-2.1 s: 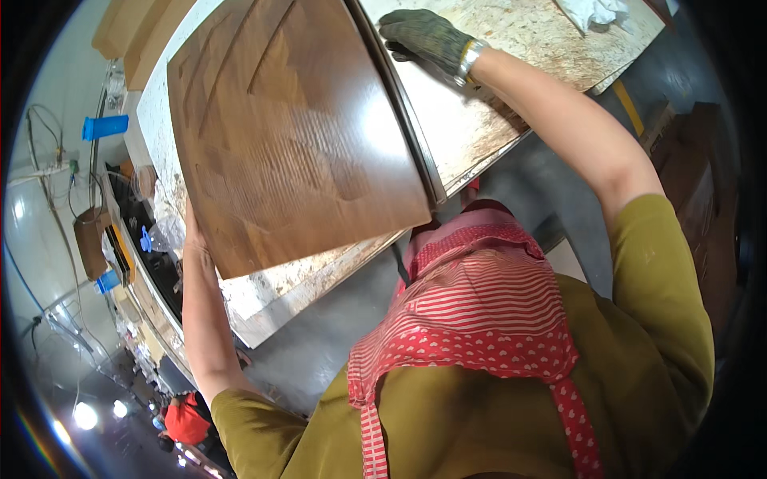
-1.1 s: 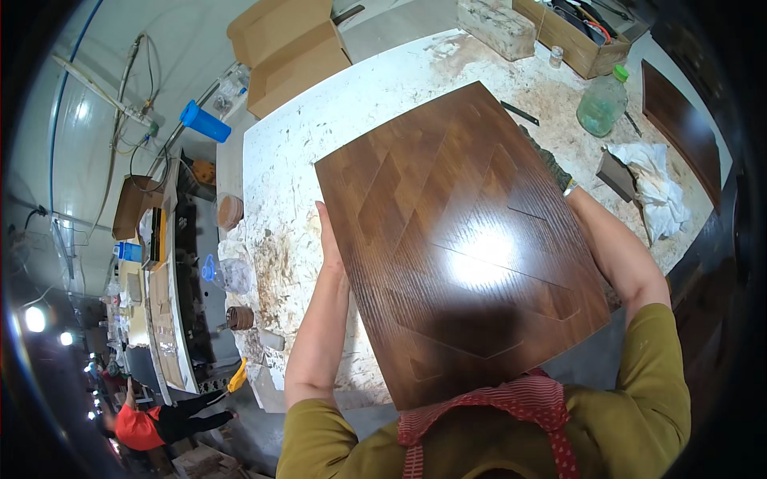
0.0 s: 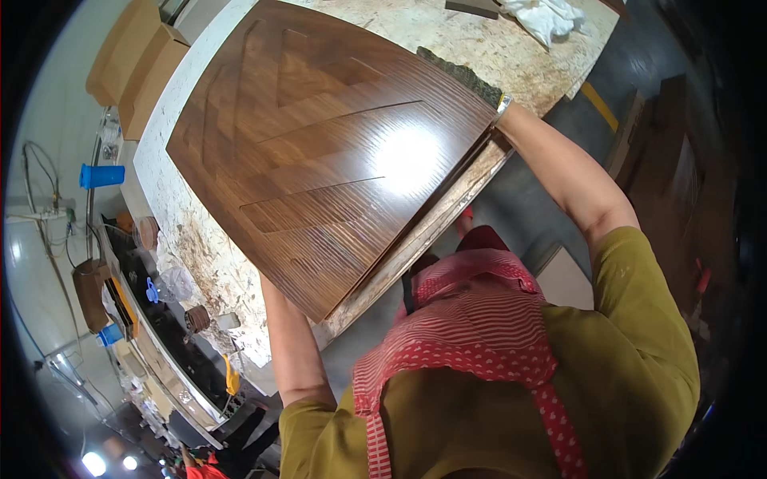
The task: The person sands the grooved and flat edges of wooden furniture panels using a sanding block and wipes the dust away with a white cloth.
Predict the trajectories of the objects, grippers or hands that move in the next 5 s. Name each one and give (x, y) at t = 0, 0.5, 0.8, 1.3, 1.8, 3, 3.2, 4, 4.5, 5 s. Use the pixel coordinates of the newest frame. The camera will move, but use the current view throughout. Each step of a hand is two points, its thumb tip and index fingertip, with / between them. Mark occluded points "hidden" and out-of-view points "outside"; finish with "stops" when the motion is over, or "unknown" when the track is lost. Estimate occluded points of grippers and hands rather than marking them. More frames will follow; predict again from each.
stack of brown wooden panels: (330, 150) (358, 169) (337, 155) (327, 142) (348, 168) (346, 164) (345, 160) stops
left hand: (249, 213)/(274, 194) (265, 238)/(279, 219) (357, 315)/(309, 288) (347, 296)/(302, 287) (355, 309)/(303, 297) (362, 304)/(328, 290) (358, 299)/(323, 291) (356, 297)/(324, 293) (352, 289)/(315, 289) (377, 294)/(340, 292)
right hand: (415, 86)/(401, 69) (462, 112)/(446, 79) (512, 122)/(491, 81) (495, 108)/(474, 73) (496, 141)/(489, 103) (498, 162)/(489, 126) (497, 160)/(491, 121) (497, 161)/(494, 128) (488, 155)/(485, 132) (498, 170)/(490, 124)

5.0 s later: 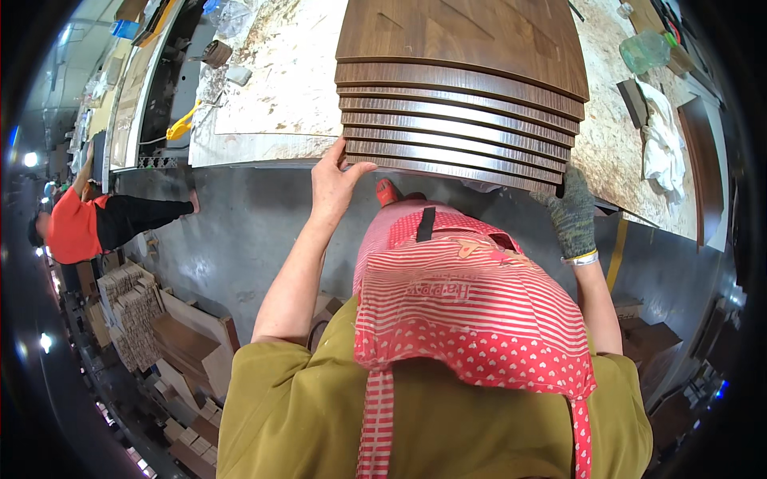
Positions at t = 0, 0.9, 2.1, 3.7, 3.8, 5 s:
stack of brown wooden panels: (461, 66) (458, 51) (462, 36) stops
dark grey sanding block: (633, 103) (633, 103) (633, 103) (571, 172) (568, 184) (391, 144)
left hand: (374, 163)/(348, 135) (365, 150)/(345, 125) (341, 148)/(338, 142) (429, 23)/outside (430, 24)/outside (359, 170)/(389, 115)
right hand: (538, 193)/(564, 164) (549, 163)/(555, 154) (508, 80)/(512, 58) (553, 173)/(579, 140) (547, 194)/(574, 159) (393, 167)/(451, 132)

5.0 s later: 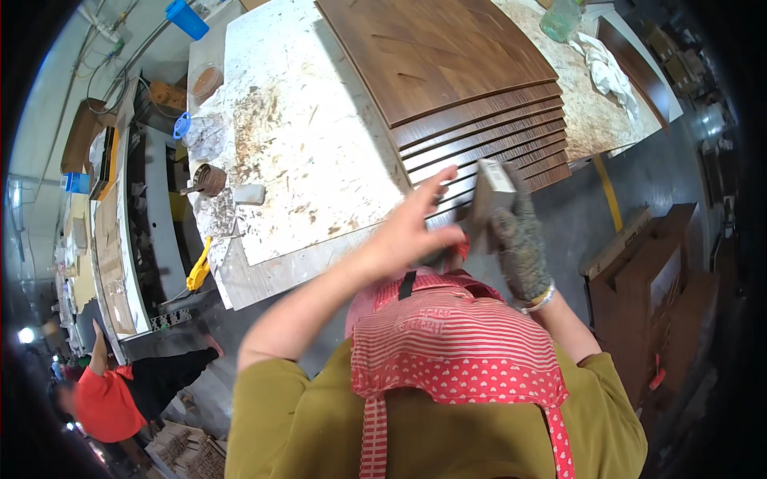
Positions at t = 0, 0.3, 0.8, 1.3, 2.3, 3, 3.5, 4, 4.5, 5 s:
dark grey sanding block: (491, 195) (385, 204) (388, 203) (399, 196) (400, 251) (496, 169) (557, 95) hidden hidden hidden
small pale sanding block: (248, 194) (248, 194) (248, 194) (248, 194) (248, 194) (248, 194) (248, 194) (248, 194) (252, 190) (224, 154)
thin metal spatula: (192, 189) (192, 189) (192, 189) (192, 189) (192, 189) (192, 189) (192, 189) (192, 189) (212, 169) (203, 167)
left hand: (456, 231)/(454, 175) (401, 230)/(367, 184) (406, 217)/(359, 196) (427, 216)/(384, 204) (411, 244)/(373, 236) (510, 216)/(470, 175) (474, 201)/(468, 200) (200, 228)/(203, 228) (209, 176)/(208, 180) (191, 160)/(192, 163)
right hand: (493, 213)/(505, 167) (456, 212)/(455, 166) (459, 64)/(448, 41) (451, 59)/(444, 35) (450, 61)/(442, 36) (530, 175)/(490, 120) (554, 82)/(555, 61) (412, 111)/(393, 99) (265, 193)/(264, 174) (238, 152)/(239, 139)

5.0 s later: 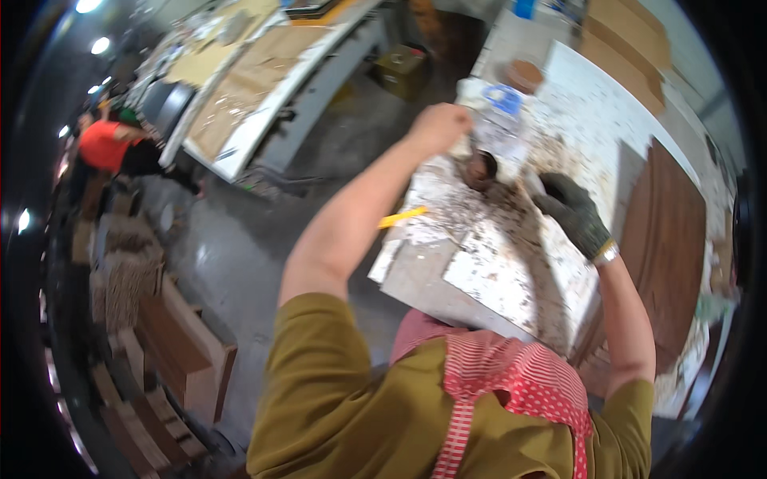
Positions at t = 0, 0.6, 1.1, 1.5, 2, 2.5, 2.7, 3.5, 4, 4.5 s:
small pale sanding block: (533, 187) (489, 150) (507, 183) (503, 191) (501, 202) (589, 319) (633, 401) (581, 393) (629, 410) (535, 361)
thin metal spatula: (473, 144) (467, 132) (465, 146) (481, 171) (467, 166) (538, 207) (571, 230) hidden hidden hidden
left hand: (473, 127)/(464, 126) (462, 114)/(454, 123) (432, 137)/(433, 144) (449, 173)/(449, 178) (437, 164)/(439, 171) (537, 181)/(544, 155) (626, 251)/(639, 236) (657, 273)/(666, 258) stops
right hand: (541, 199)/(542, 182) (505, 163)/(495, 147) (523, 181)/(505, 183) (517, 191)/(498, 189) (516, 203)/(496, 196) (595, 337)/(582, 316) (629, 407)/(630, 393) (573, 396)/(593, 391) (626, 407)/(636, 408) (527, 379)/(542, 364)

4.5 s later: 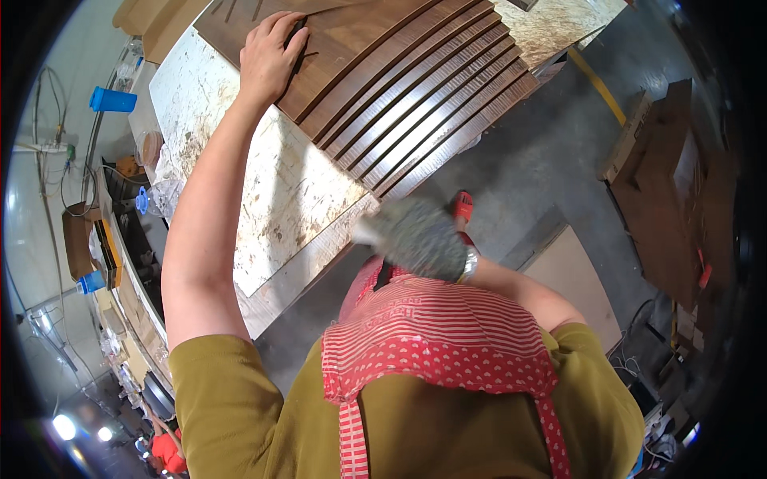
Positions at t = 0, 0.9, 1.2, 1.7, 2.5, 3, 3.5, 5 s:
small pale sanding block: (367, 231) (370, 216) (509, 92) (409, 142) (439, 98) (526, 33) (328, 197) outside
right hand: (383, 248)/(373, 223) (383, 223)/(371, 201) (506, 101)/(513, 78) (422, 158)/(420, 144) (447, 111)/(449, 95) (521, 37)/(531, 21) (346, 212)/(337, 191) (491, 7)/outside

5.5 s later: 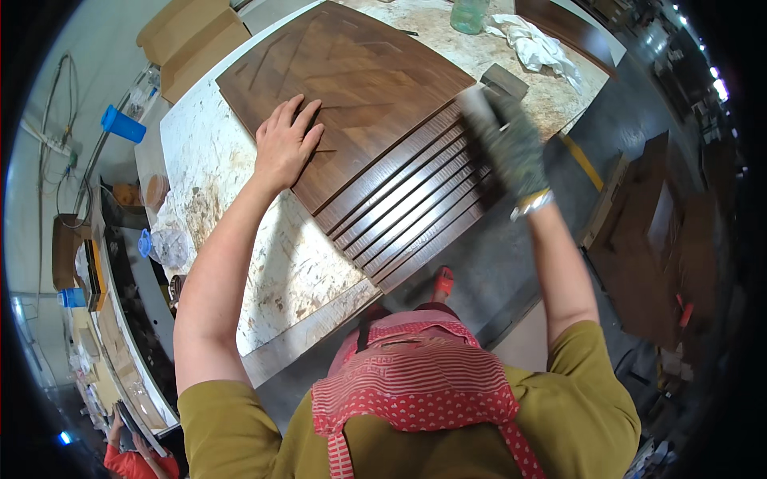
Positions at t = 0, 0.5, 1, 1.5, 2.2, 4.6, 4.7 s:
small pale sanding block: (473, 105) (346, 192) (239, 280) (214, 295) (214, 295) hidden hidden
white cloth: (537, 47) (537, 47) (537, 47) (537, 47) (537, 47) (351, 190) (383, 172)
left hand: (318, 128)/(313, 102) (321, 126)/(315, 101) outside unknown
right hand: (467, 120)/(478, 103) (359, 215)/(359, 178) (240, 289)/(242, 266) (227, 309)/(210, 291) (504, 178)/(498, 148) (375, 226)/(353, 193) (412, 188)/(395, 158)

